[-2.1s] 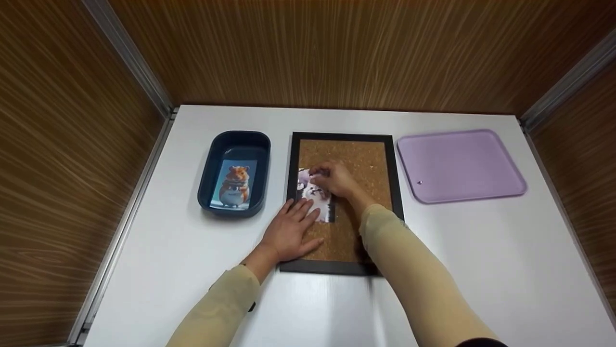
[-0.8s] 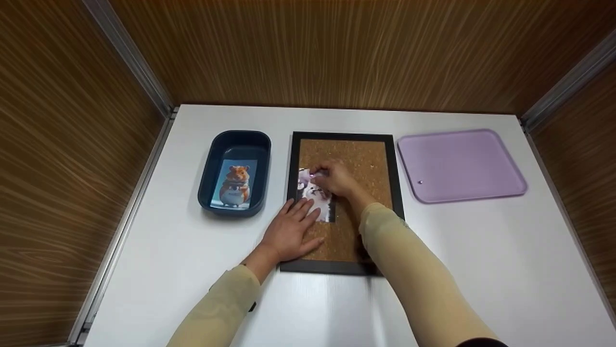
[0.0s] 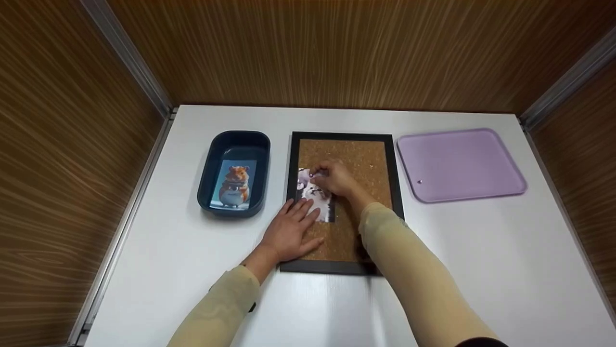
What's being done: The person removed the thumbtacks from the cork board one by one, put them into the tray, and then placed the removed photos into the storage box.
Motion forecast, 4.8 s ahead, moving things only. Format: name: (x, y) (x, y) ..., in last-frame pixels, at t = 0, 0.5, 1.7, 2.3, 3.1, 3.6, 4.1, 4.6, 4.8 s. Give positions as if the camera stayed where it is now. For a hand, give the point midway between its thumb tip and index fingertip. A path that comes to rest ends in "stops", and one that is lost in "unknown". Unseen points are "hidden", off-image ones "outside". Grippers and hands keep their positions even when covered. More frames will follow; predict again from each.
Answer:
small metal thumbtack: (312, 175) (312, 175) (312, 175) (312, 176) (318, 172) (335, 161) (376, 157) (399, 159) (407, 160)
right hand: (317, 175) (316, 175) (316, 175) (317, 175) (322, 169) (344, 158) (383, 155) (406, 157) (414, 159)

